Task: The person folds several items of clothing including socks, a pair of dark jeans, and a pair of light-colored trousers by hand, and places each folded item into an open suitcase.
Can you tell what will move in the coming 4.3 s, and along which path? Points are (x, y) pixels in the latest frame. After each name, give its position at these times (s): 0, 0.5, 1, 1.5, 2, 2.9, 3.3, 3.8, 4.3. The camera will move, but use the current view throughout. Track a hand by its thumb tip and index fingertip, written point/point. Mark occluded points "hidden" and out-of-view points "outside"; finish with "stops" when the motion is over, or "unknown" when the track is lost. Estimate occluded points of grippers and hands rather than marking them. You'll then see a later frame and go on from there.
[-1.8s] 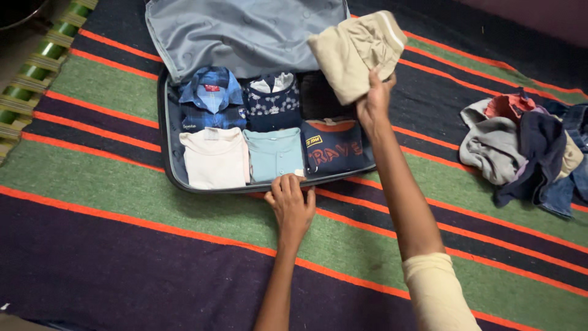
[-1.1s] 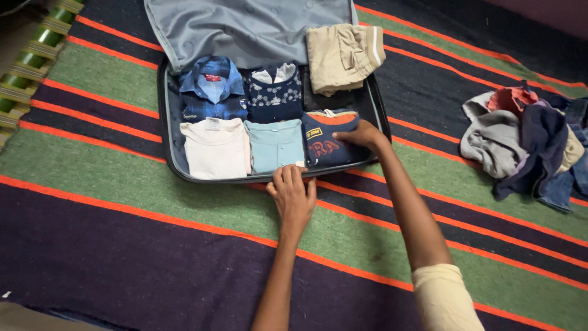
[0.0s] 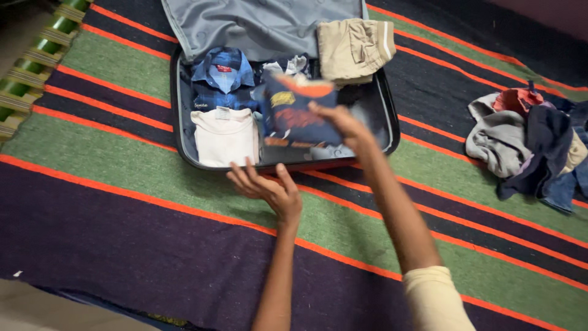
folded beige trousers: (354, 50) (354, 50) (354, 50) (354, 50) (354, 50) (359, 49) (343, 124) (337, 128) (339, 127)
navy shirt with orange BRAVE lettering: (300, 110) (280, 130) (278, 113) (227, 123) (225, 131) stops
left hand: (279, 166)/(251, 158) (259, 162)/(217, 172) (256, 163)/(217, 170) (254, 170)/(223, 172) (300, 164)/(258, 156) (324, 178)/(319, 151) stops
right hand: (312, 108)/(308, 116) (294, 127)/(305, 99) (296, 137)/(281, 114) (210, 158)/(210, 120) (269, 100)/(267, 90) (379, 63)/(373, 60) (367, 122)/(364, 126) (345, 115)/(352, 88) (315, 145)/(327, 109)

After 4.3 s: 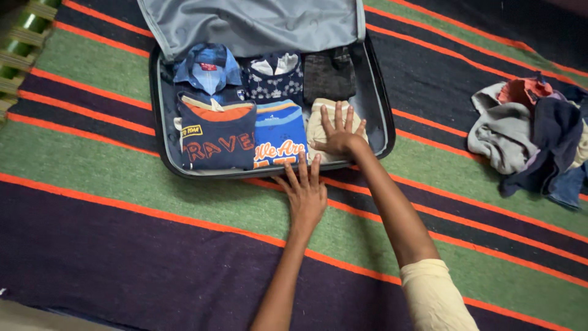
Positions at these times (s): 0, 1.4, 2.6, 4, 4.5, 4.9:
grey Star Wars sweatpants: (503, 136) (503, 136) (501, 133) (418, 209) (442, 205) (448, 207)
dark navy garment: (549, 143) (549, 143) (549, 143) (481, 165) outside outside
lilac garment: hidden hidden (585, 106) (511, 160) outside outside
left hand: (321, 183)/(317, 157) (398, 227)/(405, 202) (500, 161)/(501, 147) (452, 222)/(441, 190) (450, 216)/(442, 192) (449, 221)/(438, 197)
right hand: (310, 146)/(322, 108) (461, 222)/(476, 205) (474, 222)/(492, 206) (461, 190)/(479, 169) outside (432, 230)/(450, 215)

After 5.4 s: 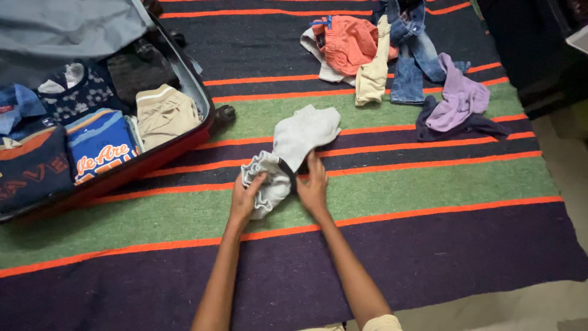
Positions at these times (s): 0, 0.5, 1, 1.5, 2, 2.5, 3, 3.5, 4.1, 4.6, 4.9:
grey Star Wars sweatpants: (287, 158) (310, 153) (299, 167) (290, 156) (296, 161) stops
left hand: (267, 176)/(264, 171) (262, 158)/(271, 155) (233, 174)/(224, 165) (228, 174)/(219, 152) (235, 193)/(234, 156) (239, 176)/(240, 160) (235, 178)/(198, 166) (231, 178)/(226, 163) (238, 183)/(227, 158) (268, 184)/(268, 166) (272, 190)/(273, 168)
right hand: (297, 178)/(313, 150) (394, 162)/(400, 152) (384, 151)/(386, 139) (351, 135)/(356, 121) (392, 142)/(410, 139) (313, 165)/(314, 160) (288, 169)/(304, 163) (305, 163)/(308, 164) (307, 174)/(306, 157) (288, 178)/(290, 167) (275, 185)/(277, 171)

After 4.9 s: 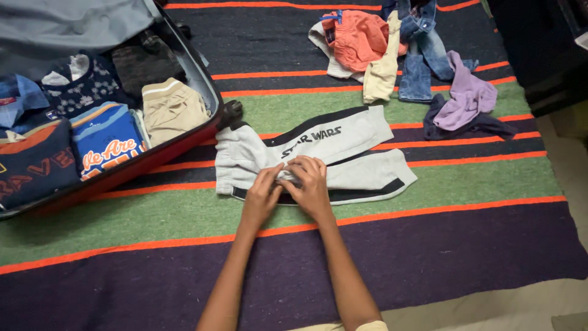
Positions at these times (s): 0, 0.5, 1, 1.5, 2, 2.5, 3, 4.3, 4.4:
grey Star Wars sweatpants: (308, 159) (296, 160) (296, 159) (296, 160) (295, 160) (302, 163) (327, 178) (332, 156) (332, 157)
left hand: (280, 187)/(282, 164) (239, 174)/(242, 162) (241, 173)/(243, 162) (242, 173)/(243, 161) (242, 173)/(243, 162) (258, 179)/(256, 166) (295, 154)/(286, 150) (246, 147)/(254, 142) (243, 145)/(252, 139)
right hand: (283, 181)/(286, 167) (325, 163)/(325, 157) (327, 169)/(327, 163) (329, 170)/(327, 162) (334, 164)/(331, 153) (370, 161)/(370, 154) (414, 162)/(431, 151) (274, 179)/(268, 165) (271, 183)/(266, 169)

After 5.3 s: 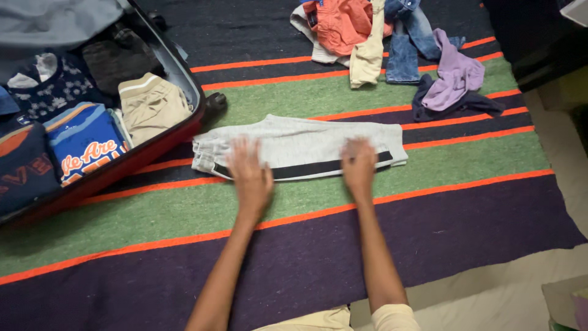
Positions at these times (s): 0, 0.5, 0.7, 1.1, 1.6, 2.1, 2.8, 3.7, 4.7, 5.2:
left hand: (266, 167)/(256, 141) (321, 182)/(307, 147) (320, 181)/(307, 148) (305, 167)/(294, 151) (299, 168)/(291, 154) (300, 166)/(288, 149) (297, 168)/(281, 141) (294, 170)/(278, 144) stops
right hand: (344, 148)/(358, 137) (385, 150)/(406, 150) (391, 149)/(414, 146) (351, 146)/(363, 132) (274, 118)/(280, 116) (278, 112)/(283, 112) (321, 135)/(341, 112) (283, 160)/(291, 137) (292, 155)/(306, 132) (384, 152)/(413, 154)

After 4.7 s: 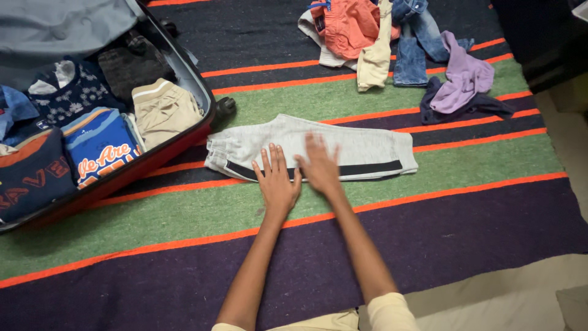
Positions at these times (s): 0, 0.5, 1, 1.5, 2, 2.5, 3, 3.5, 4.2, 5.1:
grey Star Wars sweatpants: (311, 150) (310, 152) (311, 151) (312, 154) (311, 155) (308, 153) (285, 153) (283, 156) (270, 157) (273, 159)
left hand: (297, 173)/(277, 147) (298, 170)/(278, 147) (286, 137)/(276, 113) (285, 128)/(281, 118) (290, 153)/(295, 133) (307, 167)/(296, 139) (289, 155)/(272, 134) (279, 152)/(264, 141) (250, 155)/(241, 143) (230, 166)/(206, 168)
right hand: (296, 157)/(309, 134) (388, 155)/(417, 157) (389, 155)/(408, 163) (389, 155)/(407, 162) (389, 154)/(407, 162) (376, 146)/(390, 141) (287, 178)/(294, 159) (309, 162)/(305, 152) (273, 168)/(276, 143) (247, 171)/(261, 147)

